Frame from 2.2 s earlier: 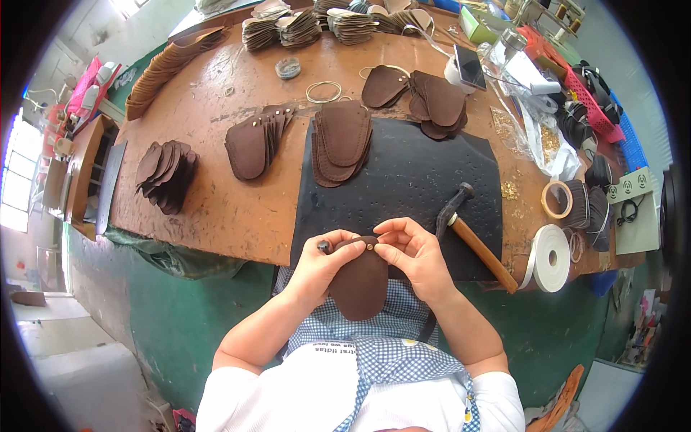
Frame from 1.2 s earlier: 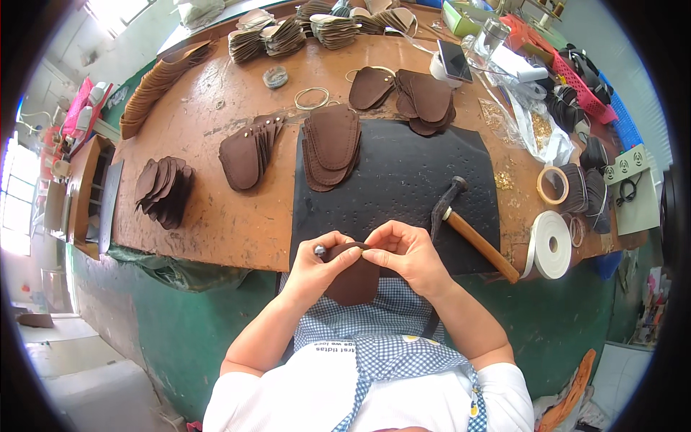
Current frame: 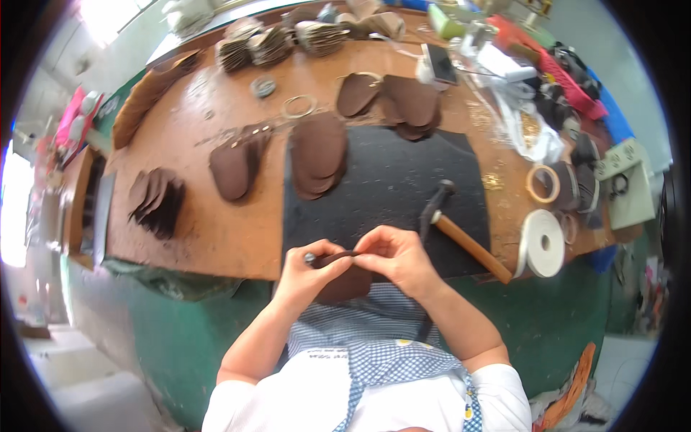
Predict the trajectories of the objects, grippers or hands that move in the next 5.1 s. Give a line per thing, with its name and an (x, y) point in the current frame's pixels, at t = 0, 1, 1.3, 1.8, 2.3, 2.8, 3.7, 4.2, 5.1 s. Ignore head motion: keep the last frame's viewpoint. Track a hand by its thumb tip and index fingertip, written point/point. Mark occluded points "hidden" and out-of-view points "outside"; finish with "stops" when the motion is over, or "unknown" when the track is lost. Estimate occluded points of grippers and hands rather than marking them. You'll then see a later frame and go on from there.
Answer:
brown leather piece: (345, 281) (339, 254) (340, 252) (313, 213) (321, 236) (322, 238) (321, 244) (341, 257) (345, 261)
wooden-handled hammer: (453, 231) (453, 231) (453, 231) (453, 231) (453, 231) (453, 231) (453, 231) (453, 231) (417, 246)
metal rivet-setting punch: (311, 259) (303, 221) (305, 221) (265, 228) (285, 264) (280, 286) (290, 260) (297, 244) (335, 226)
small gold rivet: hidden hidden (342, 223) hidden hidden hidden (344, 268) (348, 229) (346, 229)
left hand: (347, 259)/(343, 261) (335, 224)/(332, 225) (337, 220)/(335, 223) (313, 207)/(306, 197) (321, 286)/(340, 268) (316, 296)/(336, 272) (314, 289)/(317, 266) (321, 241)/(320, 235) (339, 232)/(343, 221)
right hand: (355, 259)/(355, 250) (499, 160)/(500, 159) (501, 158)/(505, 159) (488, 167)/(490, 162) (356, 255)/(354, 253) (345, 265)/(344, 262) (348, 260)/(346, 253) (450, 232)/(451, 227) (419, 256)/(425, 250)

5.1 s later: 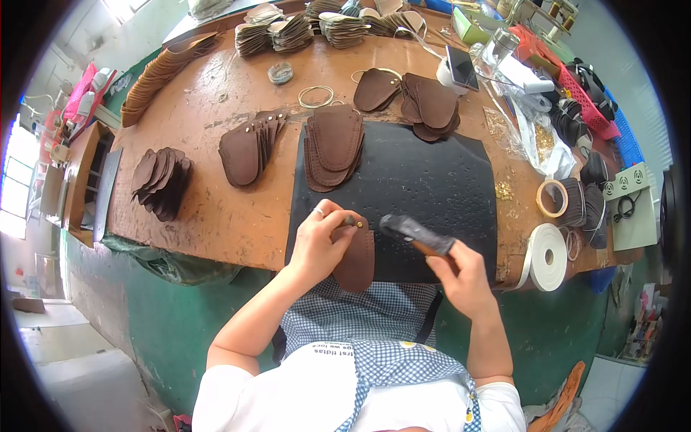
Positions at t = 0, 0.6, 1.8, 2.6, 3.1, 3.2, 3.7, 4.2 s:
brown leather piece: (355, 257) (355, 259) (354, 259) (358, 260) (357, 262) (360, 263) (351, 251) (339, 242)
wooden-handled hammer: (430, 249) (420, 255) (418, 255) (431, 225) (463, 212) (532, 246) (471, 230) (477, 235)
metal rivet-setting punch: (349, 220) (349, 224) (344, 210) (362, 218) (362, 217) (367, 215) (320, 202) (315, 218)
small gold rivet: (360, 225) hidden (359, 223) hidden hidden hidden (362, 223) (349, 215)
left hand: (352, 227)/(357, 217) (356, 227)/(350, 225) (354, 218)/(352, 211) (362, 224)/(361, 216) (363, 224)/(357, 219) (369, 224)/(361, 216) (324, 208)/(330, 205) (326, 228)/(314, 218)
right hand: (429, 259)/(436, 255) (413, 263)/(420, 258) (412, 263)/(418, 258) (432, 239)/(434, 220) (450, 236)/(449, 208) (512, 261)/(494, 254) (471, 239)/(481, 216) (444, 241)/(445, 228)

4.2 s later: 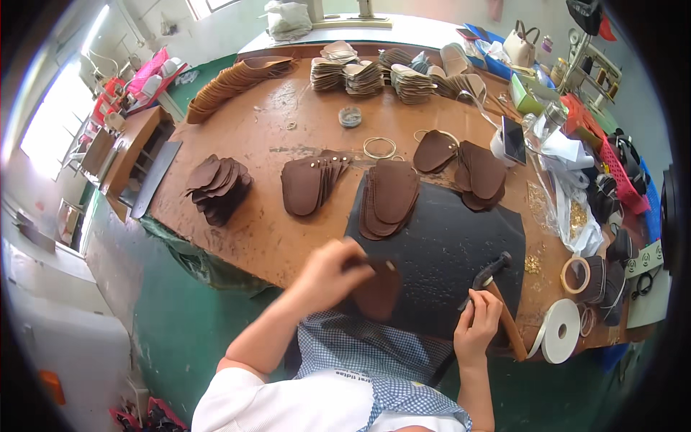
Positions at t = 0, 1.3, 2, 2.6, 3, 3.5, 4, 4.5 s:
brown leather piece: (376, 287) (298, 185) stops
brown leather piece: (394, 191) (394, 191) (393, 196) (391, 191) (400, 193) (398, 197) (387, 311) (390, 321)
metal rivet-setting punch: (358, 261) hidden (385, 173) (382, 176) (389, 172) (398, 166) (372, 276) (381, 286)
small gold rivet: hidden hidden hidden hidden hidden (454, 277) (415, 302) (409, 307)
left hand: (367, 272)/(358, 261) (384, 179)/(390, 167) (385, 175)/(387, 166) (382, 176)/(379, 165) (394, 177)/(386, 171) (398, 175)/(390, 161) (392, 293)/(394, 288) (399, 302)/(405, 298)
right hand: (468, 303)/(471, 291) (535, 272)/(533, 265) (540, 278)/(538, 275) (495, 281)/(497, 275) (460, 274)/(458, 267) (457, 275)/(458, 270) (418, 305)/(421, 299) (411, 309)/(415, 303)

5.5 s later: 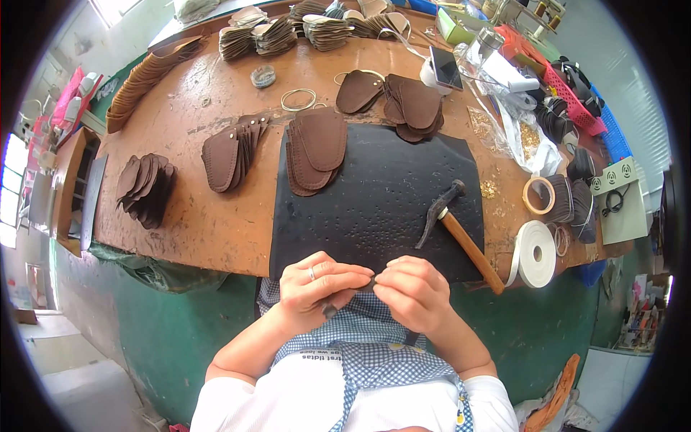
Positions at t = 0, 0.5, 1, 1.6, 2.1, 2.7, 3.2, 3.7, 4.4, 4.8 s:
brown leather piece: (365, 285) (376, 285) (347, 298) (346, 283) (345, 283) (349, 283) (341, 287) (355, 280) (350, 283) (353, 271)
metal rivet-setting punch: (328, 310) (330, 321) (309, 249) (312, 256) (313, 258) (331, 246) (324, 249) (339, 242) (342, 241) (331, 246)
left hand: (358, 287)/(361, 278) (356, 295)/(365, 286) (351, 257)/(350, 256) (354, 269)/(351, 259) (351, 265)/(348, 261) (354, 263)/(350, 260) (346, 265)/(340, 267) (355, 254)/(353, 256) (356, 258)/(353, 256) (346, 263)/(342, 258)
right hand: (374, 284)/(378, 287) (374, 292)/(379, 298) (364, 262)/(369, 244) (364, 265)/(362, 251) (359, 267)/(360, 256) (361, 266)/(364, 250) (354, 275)/(356, 248) (368, 262)/(375, 236) (364, 263)/(373, 242) (368, 264)/(374, 243)

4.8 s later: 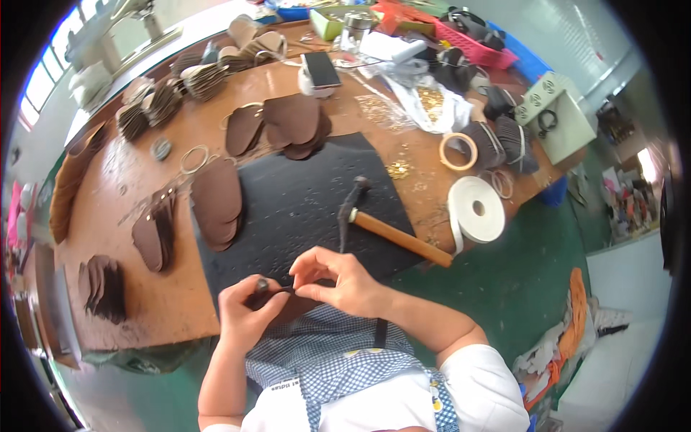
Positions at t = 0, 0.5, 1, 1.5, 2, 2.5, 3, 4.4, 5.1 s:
brown leather piece: (289, 302) (247, 274) (250, 278) stops
metal rivet-setting punch: (261, 287) hidden hidden hidden hidden hidden hidden (281, 330) (238, 282)
left hand: (281, 297)/(275, 294) (264, 311)/(272, 296) (270, 314)/(274, 297) (269, 318)/(275, 299) (266, 318)/(274, 299) (266, 320)/(274, 296) (268, 319)/(277, 295) (275, 325)/(278, 300) (243, 282)/(248, 275)
right hand: (300, 292)/(298, 271) (407, 147)/(414, 147) (403, 132)/(399, 131) (370, 114)/(372, 109) (382, 118)/(379, 113) (402, 148)/(405, 145) (416, 142)/(415, 144) (284, 288)/(281, 284) (327, 271)/(319, 264)

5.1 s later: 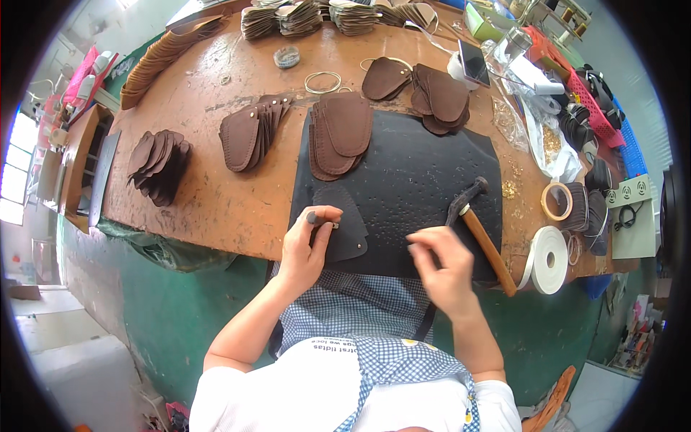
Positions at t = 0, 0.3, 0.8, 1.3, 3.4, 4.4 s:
brown leather piece: (342, 224) (342, 224) (339, 218) (337, 275) (339, 264) (339, 265)
metal rivet-setting punch: (321, 219) (321, 225) (336, 269) (304, 232) (330, 235) (330, 233)
left hand: (326, 222)/(334, 217) (330, 233)/(334, 229) (326, 265)/(335, 247) (310, 250)/(308, 249) (339, 235)/(340, 228) (340, 234)/(342, 226)
right hand: (416, 247)/(415, 237) (473, 237)/(475, 229) (455, 230)/(455, 224) (408, 255)/(409, 242) unknown

